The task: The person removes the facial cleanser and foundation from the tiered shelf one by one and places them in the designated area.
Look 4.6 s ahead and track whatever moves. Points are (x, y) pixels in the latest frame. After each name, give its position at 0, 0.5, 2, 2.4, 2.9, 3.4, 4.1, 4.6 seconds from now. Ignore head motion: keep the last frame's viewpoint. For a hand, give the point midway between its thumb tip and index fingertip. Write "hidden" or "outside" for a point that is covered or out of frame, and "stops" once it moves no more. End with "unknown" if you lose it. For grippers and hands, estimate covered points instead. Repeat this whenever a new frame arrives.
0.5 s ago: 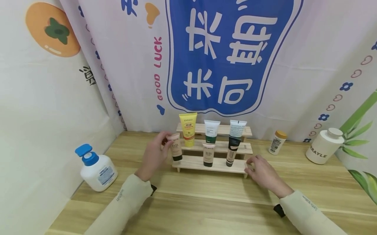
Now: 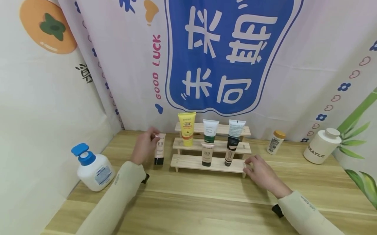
beige BB cream tube with black cap: (207, 155) (207, 155) (207, 155) (207, 155) (208, 155) (200, 153) (162, 144) (154, 151)
left hand: (155, 135) (160, 141) (195, 143) (204, 148) (205, 149) (197, 145) (159, 132) (150, 139)

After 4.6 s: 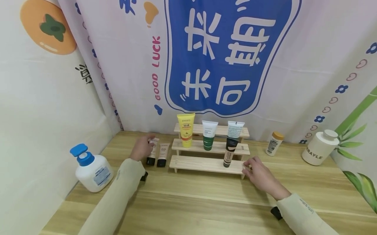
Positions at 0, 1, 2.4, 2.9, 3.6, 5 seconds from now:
black and tan foundation tube: (230, 153) (230, 153) (230, 153) (230, 153) (229, 154) (167, 143)
left hand: (149, 140) (151, 144) (187, 140) (216, 144) (224, 145) (160, 132)

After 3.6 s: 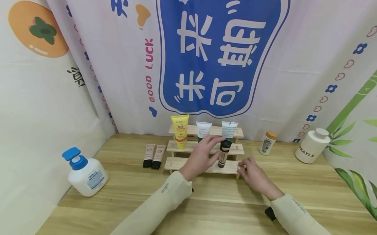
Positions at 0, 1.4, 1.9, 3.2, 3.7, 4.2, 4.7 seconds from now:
black and tan foundation tube: (224, 154) (161, 146) (137, 151) (141, 156) stops
left hand: (218, 145) (154, 134) (134, 136) (135, 141) (162, 123) (175, 122) (173, 123)

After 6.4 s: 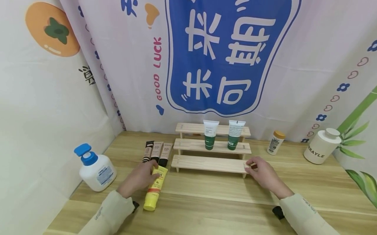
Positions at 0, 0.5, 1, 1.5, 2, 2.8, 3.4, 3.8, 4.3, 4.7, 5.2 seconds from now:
white and green cleanser tube: (210, 134) (210, 134) (210, 134) (210, 134) (210, 134) (211, 135) (190, 135) (162, 144) (140, 178) (142, 186) (144, 186)
left hand: (155, 172) (156, 175) (156, 172) (178, 138) (204, 127) (204, 127) (184, 125) (156, 134) (139, 161) (140, 170) (139, 172)

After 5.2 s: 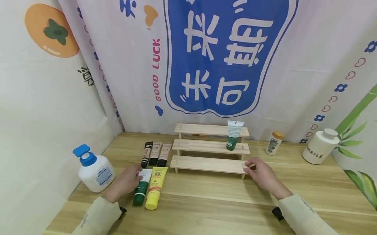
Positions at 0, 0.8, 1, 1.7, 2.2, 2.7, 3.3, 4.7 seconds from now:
white and green cleanser tube: (234, 135) (234, 135) (234, 135) (234, 135) (233, 137) (221, 135) (179, 141) (128, 189)
left hand: (138, 173) (153, 149) (172, 139) (225, 129) (228, 128) (215, 126) (175, 128) (126, 170)

